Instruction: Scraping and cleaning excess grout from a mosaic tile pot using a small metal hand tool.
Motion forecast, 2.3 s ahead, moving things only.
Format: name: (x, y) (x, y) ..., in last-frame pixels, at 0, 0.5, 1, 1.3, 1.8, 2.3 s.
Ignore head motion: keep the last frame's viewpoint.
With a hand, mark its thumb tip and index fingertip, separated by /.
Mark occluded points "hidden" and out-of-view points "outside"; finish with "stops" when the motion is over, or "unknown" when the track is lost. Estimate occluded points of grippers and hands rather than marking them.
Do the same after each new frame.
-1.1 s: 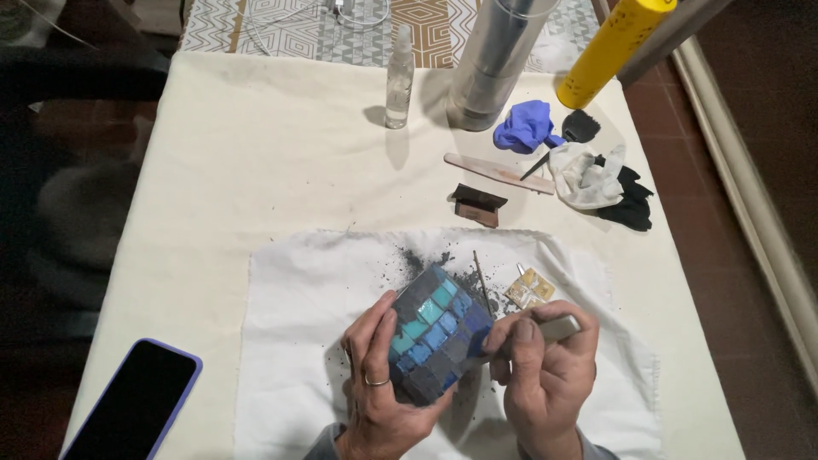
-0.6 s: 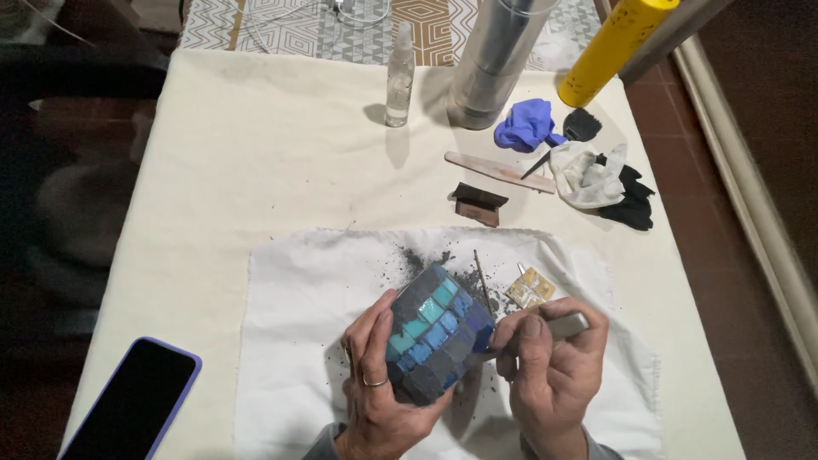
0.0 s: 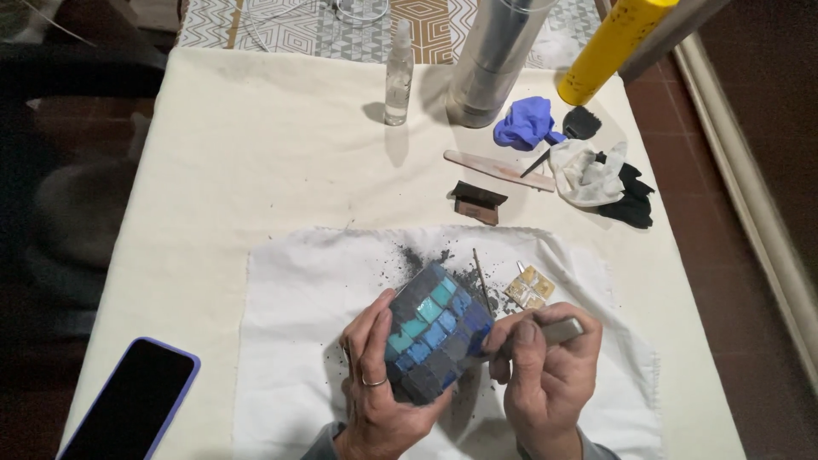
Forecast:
small metal scraping tool: (544, 336) (540, 327) (535, 318) stops
right hand: (525, 328)/(542, 316) (525, 326)/(532, 313) (526, 317)/(530, 301) (520, 318)/(525, 301) (524, 317)/(526, 303) (521, 314)/(520, 299)

